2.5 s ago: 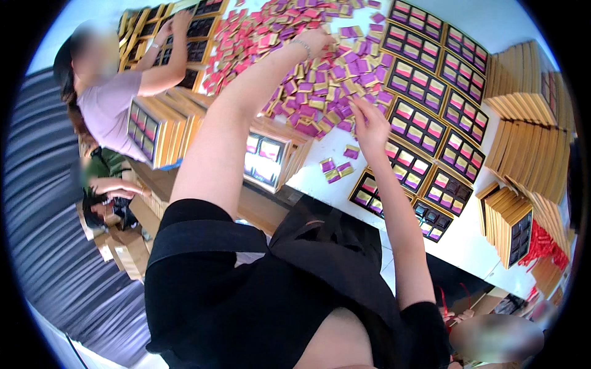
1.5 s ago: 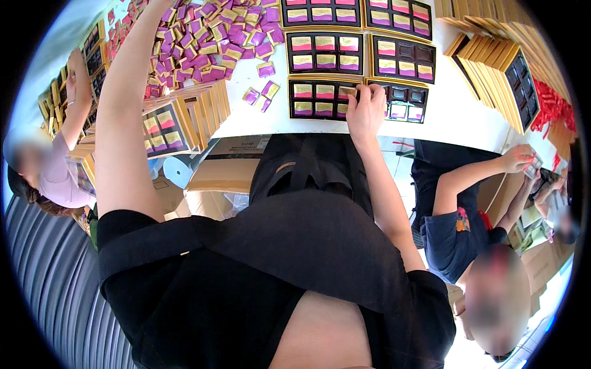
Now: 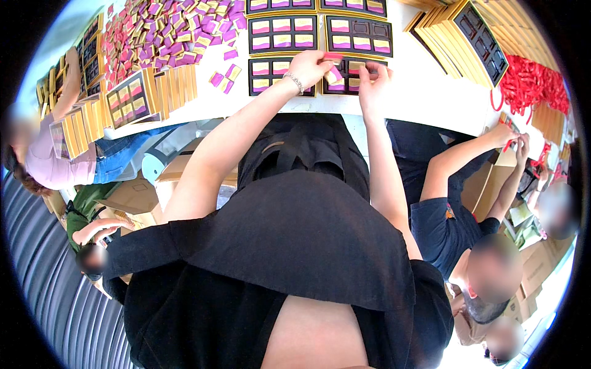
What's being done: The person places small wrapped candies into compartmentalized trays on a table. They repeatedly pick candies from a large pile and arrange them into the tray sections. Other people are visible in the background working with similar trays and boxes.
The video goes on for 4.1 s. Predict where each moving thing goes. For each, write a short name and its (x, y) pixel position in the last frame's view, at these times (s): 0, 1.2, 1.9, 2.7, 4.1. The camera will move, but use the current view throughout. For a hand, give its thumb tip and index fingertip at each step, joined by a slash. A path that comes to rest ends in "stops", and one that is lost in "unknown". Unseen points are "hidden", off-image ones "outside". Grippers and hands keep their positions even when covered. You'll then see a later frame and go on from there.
small bunch of pink and gold candies: (332, 58) (365, 74) stops
left hand: (333, 63)/(330, 61) (345, 104)/(347, 69) (353, 96)/(361, 70) (340, 75)/(347, 39) outside
right hand: (361, 69)/(368, 63) (360, 85)/(372, 66) (356, 89)/(376, 69) (360, 58)/(373, 34) outside

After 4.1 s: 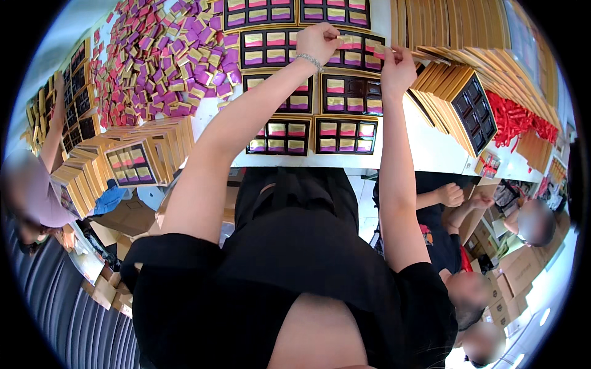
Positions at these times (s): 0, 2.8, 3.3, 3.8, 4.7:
left hand: (341, 44)/(335, 38) (354, 157)/(360, 128) unknown

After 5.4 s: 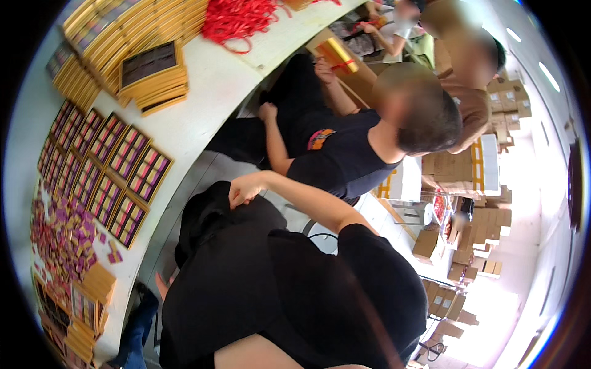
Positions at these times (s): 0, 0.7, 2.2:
left hand: (163, 276)/(149, 269) (153, 309)/(142, 306) (243, 321)/(240, 323)
right hand: (234, 206)/(235, 208) (261, 197)/(266, 197) (244, 168)/(240, 171)

